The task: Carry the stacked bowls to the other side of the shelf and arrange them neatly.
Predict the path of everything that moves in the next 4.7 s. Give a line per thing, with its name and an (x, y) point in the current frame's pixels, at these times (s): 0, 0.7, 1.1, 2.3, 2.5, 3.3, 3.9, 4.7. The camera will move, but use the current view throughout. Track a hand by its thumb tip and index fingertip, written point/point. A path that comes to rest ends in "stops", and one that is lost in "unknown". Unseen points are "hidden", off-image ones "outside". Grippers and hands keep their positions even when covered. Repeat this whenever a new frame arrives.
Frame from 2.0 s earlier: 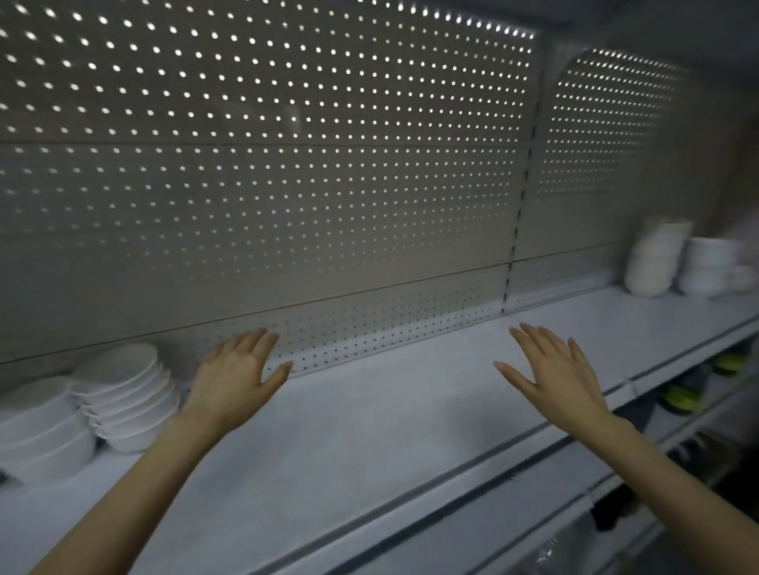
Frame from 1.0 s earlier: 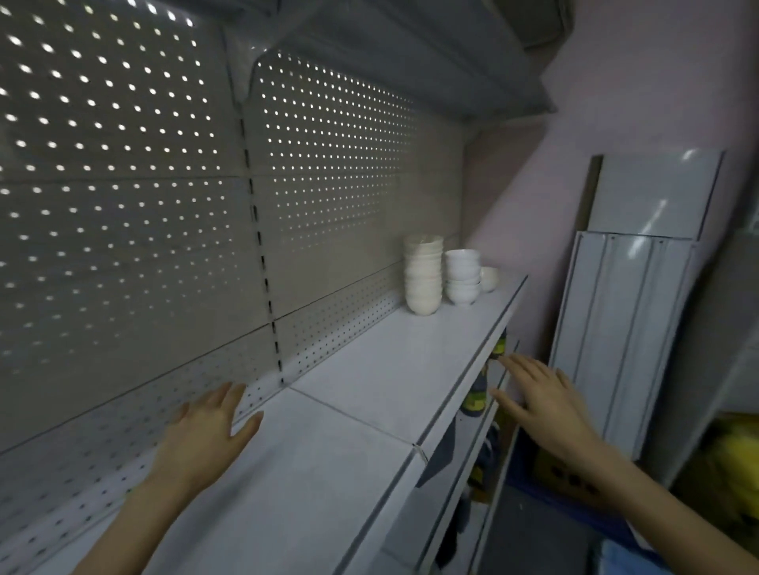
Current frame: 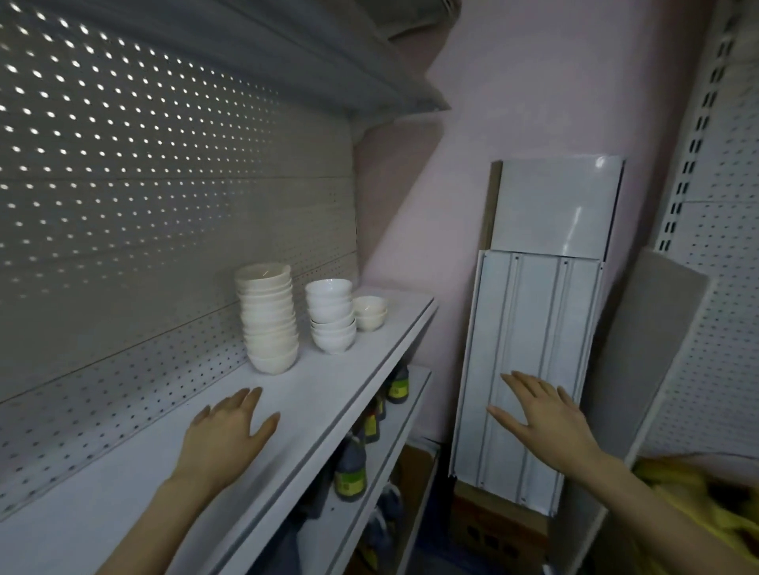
stack of three white bowls: (330, 300) (330, 300) (330, 300) (333, 292) (336, 285) (340, 279) (270, 331) outside
left hand: (277, 411)/(259, 381) (329, 338)/(313, 328) (330, 328)/(308, 326) (350, 308)/(315, 288) (352, 300)/(317, 282) (359, 295)/(315, 271) (307, 352)/(231, 324) (40, 498)/outside
right hand: (503, 411)/(504, 365) (425, 331)/(432, 317) (378, 314)/(382, 305) (351, 304)/(338, 283) (355, 295)/(341, 273) (366, 288)/(342, 251) (308, 345)/(274, 283) (52, 476)/(8, 365)

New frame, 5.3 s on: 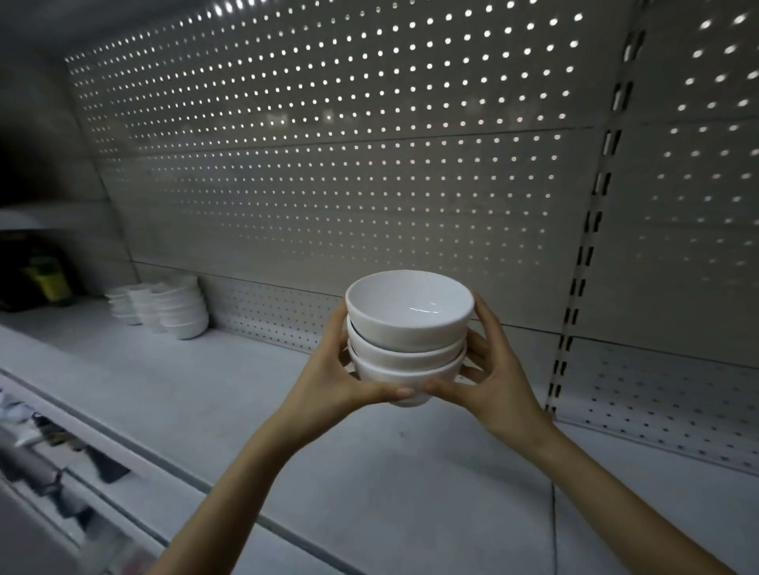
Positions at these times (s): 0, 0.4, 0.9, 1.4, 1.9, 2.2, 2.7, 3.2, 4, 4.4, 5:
stack of three white bowls: (408, 333) (267, 335) (170, 340) (176, 318) (189, 329) (193, 331) (199, 325) (208, 321) stops
left hand: (411, 394)/(370, 294) (242, 388)/(233, 296) (129, 384)/(137, 305) (150, 349)/(155, 295) (167, 354)/(176, 308) (173, 353)/(181, 309) (174, 337)/(174, 311) (188, 327)/(187, 306) (178, 327)/(187, 311) (144, 319)/(167, 311) (169, 336)/(208, 318)
right hand: (420, 391)/(462, 284) (241, 384)/(302, 296) (128, 381)/(195, 306) (145, 347)/(195, 292) (158, 348)/(203, 307) (159, 350)/(204, 309) (170, 333)/(213, 304) (190, 323)/(216, 302) (183, 315)/(226, 305) (181, 345)/(235, 321) (190, 451)/(307, 434)

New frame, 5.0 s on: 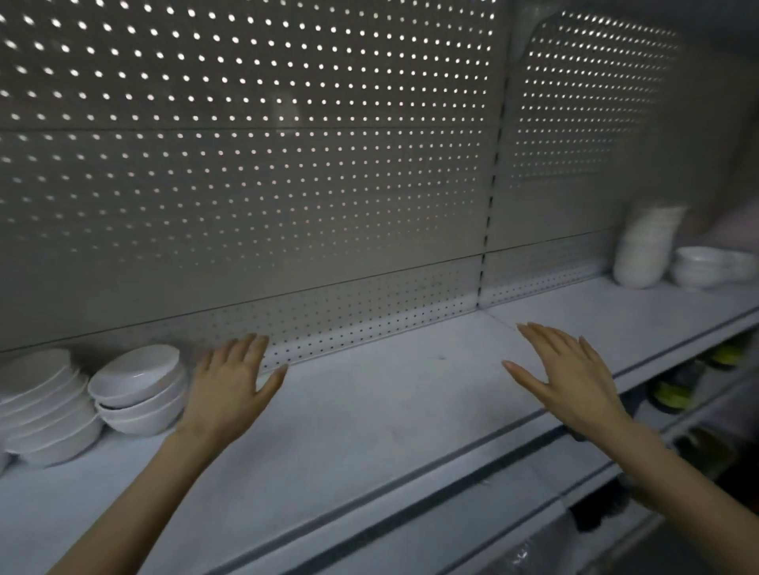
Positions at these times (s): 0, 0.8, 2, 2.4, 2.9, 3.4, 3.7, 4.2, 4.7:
left hand: (284, 364)/(259, 345) (532, 303)/(512, 280) (704, 282)/(676, 271) (714, 271)/(688, 262) (711, 280)/(684, 254) (708, 280)/(679, 253) (719, 274)/(676, 257) (720, 280)/(686, 255) (731, 276)/(686, 255)
right hand: (510, 363)/(521, 324) outside outside outside (729, 269)/(738, 246) (716, 270)/(705, 247) (716, 285)/(703, 248) (725, 285)/(703, 247) (729, 284)/(699, 243)

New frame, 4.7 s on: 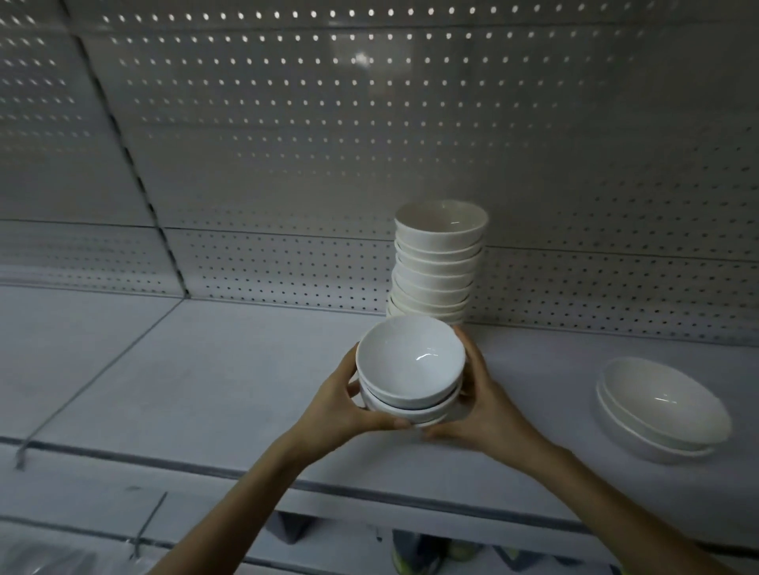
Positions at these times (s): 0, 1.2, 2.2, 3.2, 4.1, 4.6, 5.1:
stack of three white bowls: (410, 370) outside outside outside outside outside outside
left hand: (409, 423)/(386, 338) outside outside outside outside outside outside
right hand: (419, 438)/(447, 326) outside outside outside outside outside outside

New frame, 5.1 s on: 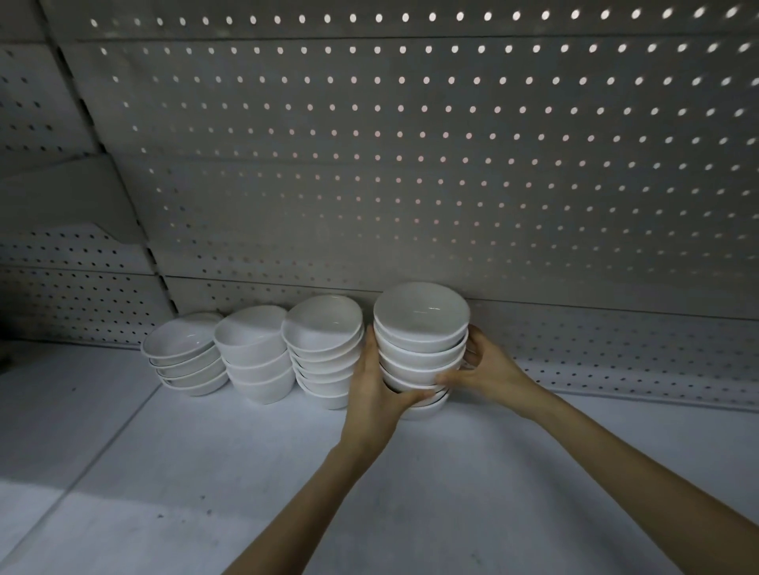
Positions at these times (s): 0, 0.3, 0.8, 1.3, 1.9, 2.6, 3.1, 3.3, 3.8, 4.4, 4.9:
left hand: (441, 390)/(377, 316) (441, 386)/(379, 317) (416, 384)/(375, 329) (374, 384)/(361, 334) (516, 436)/(462, 386) outside outside outside outside outside outside
right hand: (438, 384)/(442, 327) (432, 383)/(440, 327) (425, 379)/(453, 315) (446, 374)/(481, 325) outside unknown

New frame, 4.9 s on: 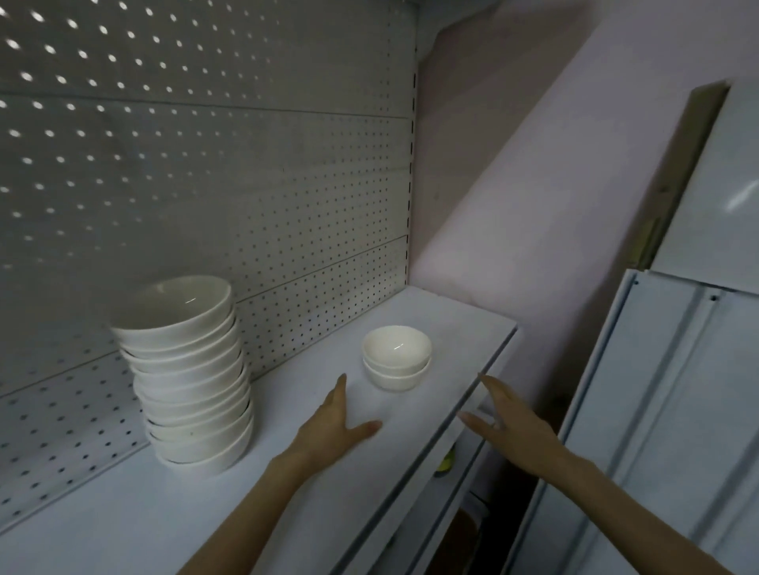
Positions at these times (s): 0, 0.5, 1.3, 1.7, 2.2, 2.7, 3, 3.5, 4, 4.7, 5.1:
stack of two cream bowls: (396, 357) (398, 353) (375, 325) (331, 373) outside hidden hidden hidden hidden hidden hidden
left hand: (383, 419)/(342, 368) (404, 387)/(375, 335) (404, 353)/(347, 317) (373, 397)/(292, 365) outside unknown
right hand: (458, 413)/(475, 369) (412, 368)/(411, 327) (419, 352)/(386, 296) (386, 391)/(340, 328) outside/(90, 504) unknown

